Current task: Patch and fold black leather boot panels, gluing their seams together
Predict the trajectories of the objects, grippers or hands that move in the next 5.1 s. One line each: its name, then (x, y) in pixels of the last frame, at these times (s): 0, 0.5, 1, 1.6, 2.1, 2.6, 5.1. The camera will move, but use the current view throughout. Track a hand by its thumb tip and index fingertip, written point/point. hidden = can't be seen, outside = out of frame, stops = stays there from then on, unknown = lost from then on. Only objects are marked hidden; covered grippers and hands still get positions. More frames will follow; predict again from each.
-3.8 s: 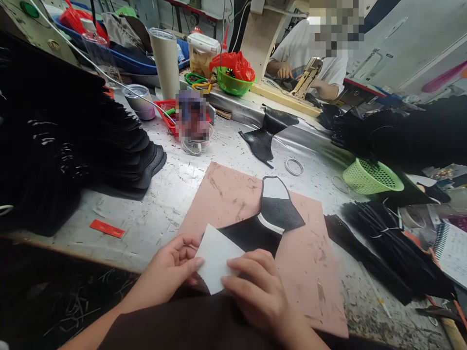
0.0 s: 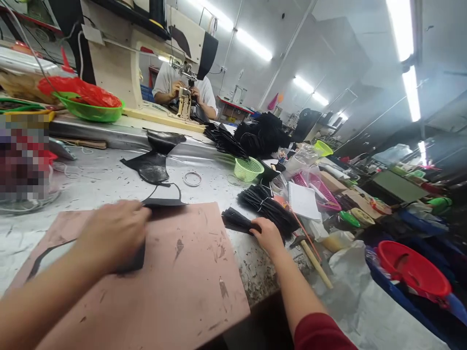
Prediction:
narrow black strip: hidden hidden hidden hidden (305, 219) (338, 197) hidden
right hand: (254, 227)/(251, 223) (251, 222)/(250, 226) (254, 216)/(251, 219) (255, 213)/(253, 217) (303, 196)/(302, 194) (329, 198)/(347, 187) (288, 202)/(282, 188)

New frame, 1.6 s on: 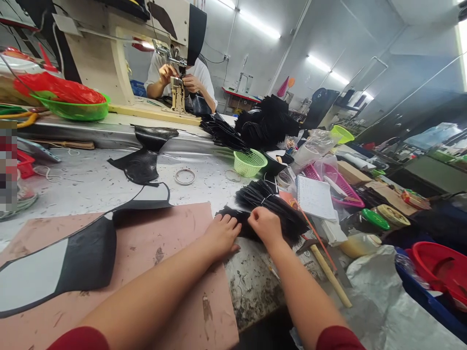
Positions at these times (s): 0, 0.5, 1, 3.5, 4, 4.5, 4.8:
narrow black strip: hidden (312, 222) (356, 199) hidden outside stops
right hand: (251, 215)/(249, 219) (310, 194)/(309, 191) (344, 199)/(370, 183) (291, 202)/(284, 184) (247, 226)/(242, 226) (240, 222)/(245, 229) (243, 229)/(247, 232)

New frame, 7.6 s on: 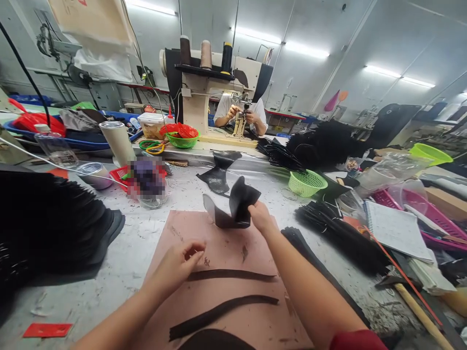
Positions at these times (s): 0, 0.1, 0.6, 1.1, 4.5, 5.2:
black leather boot panel: (235, 208) (239, 206) (243, 212) (214, 200) (226, 275) (226, 273)
white fabric patch: (209, 206) (207, 206) (197, 203) (188, 201) hidden hidden
narrow black strip: (232, 274) (232, 274) (232, 274) (232, 274) (190, 320) (192, 319)
left hand: (203, 251)/(206, 250) (199, 241)/(202, 235) (212, 223)/(205, 226) (182, 207)/(173, 215) outside/(196, 335) outside/(196, 342)
right hand: (244, 204)/(244, 208) (253, 199)/(253, 197) (259, 221)/(254, 235) (250, 203)/(251, 202) (207, 315)/(211, 328) (204, 317)/(209, 307)

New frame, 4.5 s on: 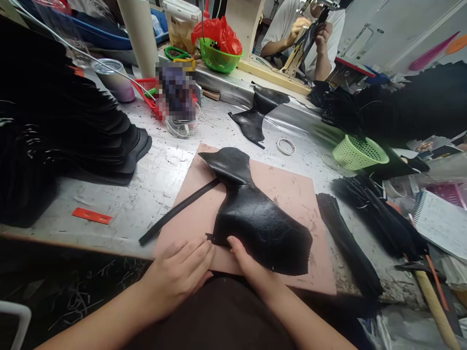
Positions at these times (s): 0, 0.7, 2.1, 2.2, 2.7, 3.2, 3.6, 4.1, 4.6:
narrow black strip: (212, 238) (213, 238) (300, 256) (300, 256) (256, 243) (213, 230) (202, 223) (200, 220) (198, 221)
left hand: (209, 265)/(219, 250) (213, 267)/(216, 255) (228, 252)/(238, 243) (229, 251)/(240, 243) (229, 251)/(243, 246) (245, 259)/(247, 256) (243, 242)/(236, 240) stops
right hand: (229, 238)/(230, 248) (228, 239)/(230, 233) (251, 251)/(251, 243) (250, 251)/(250, 245) (280, 250)/(266, 233) (280, 249)/(267, 241) (267, 256)/(266, 231) stops

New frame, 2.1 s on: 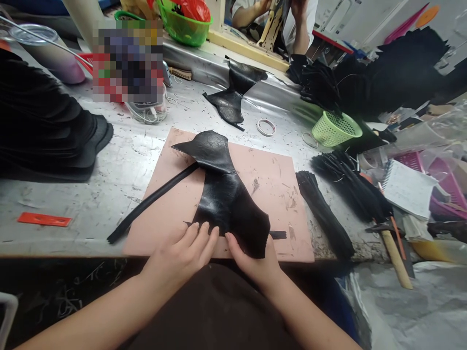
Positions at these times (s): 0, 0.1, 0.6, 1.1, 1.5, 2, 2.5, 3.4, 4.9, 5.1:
black leather boot panel: (225, 194) (225, 195) (227, 193) (230, 195) (229, 194) (224, 196) (226, 197) (222, 193) (243, 186) (242, 187)
narrow black strip: (277, 234) (277, 234) (233, 228) (187, 221) (169, 214) (168, 212) (165, 213) (161, 213) (180, 193) (184, 192)
left hand: (204, 241)/(216, 231) (206, 240)/(218, 230) (206, 240)/(221, 232) (219, 245)/(223, 242) (215, 228)/(211, 227) (213, 228)/(209, 228) (216, 228)/(210, 229) (231, 230)/(217, 234) (262, 231)/(243, 217) (260, 230)/(243, 225)
right hand: (230, 236)/(230, 228) (229, 237)/(229, 231) (255, 231)/(242, 217) (252, 231)/(243, 224) (238, 239)/(239, 214) (240, 237)/(238, 214) (240, 236)/(240, 216) (238, 235)/(235, 220) (263, 221)/(253, 217) (264, 221)/(256, 223)

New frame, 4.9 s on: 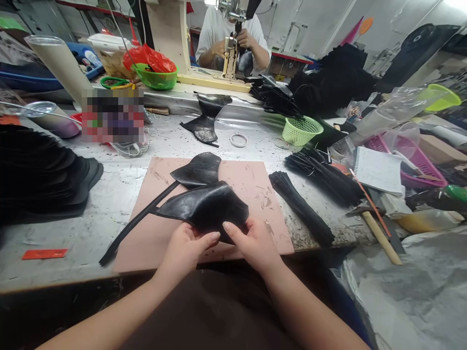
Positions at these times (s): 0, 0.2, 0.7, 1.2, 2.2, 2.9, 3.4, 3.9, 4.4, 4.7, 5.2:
black leather boot panel: (207, 197) (208, 199) (208, 198) (208, 199) (209, 202) (209, 203) (208, 201) (208, 201) (207, 203) (206, 203) (201, 206)
narrow black strip: (155, 212) (159, 211) (162, 211) (161, 210) (164, 217) hidden hidden hidden (239, 246) hidden hidden
left hand: (224, 232)/(213, 224) (226, 232)/(212, 231) (229, 233)/(217, 228) (226, 234)/(214, 223) (227, 239)/(223, 233) (231, 238)/(232, 233) (230, 239)/(226, 238) (229, 242)/(224, 239) (226, 240)/(221, 231) (225, 238)/(217, 224) (220, 239)/(218, 234)
right hand: (224, 223)/(221, 222) (227, 223)/(224, 227) (230, 225)/(231, 232) (237, 238)/(235, 237) (239, 244)/(233, 242) (235, 244)/(234, 227) (237, 243)/(239, 230) (237, 243)/(238, 229) (236, 237)/(241, 232) (228, 241)/(230, 222) (219, 243)/(228, 246)

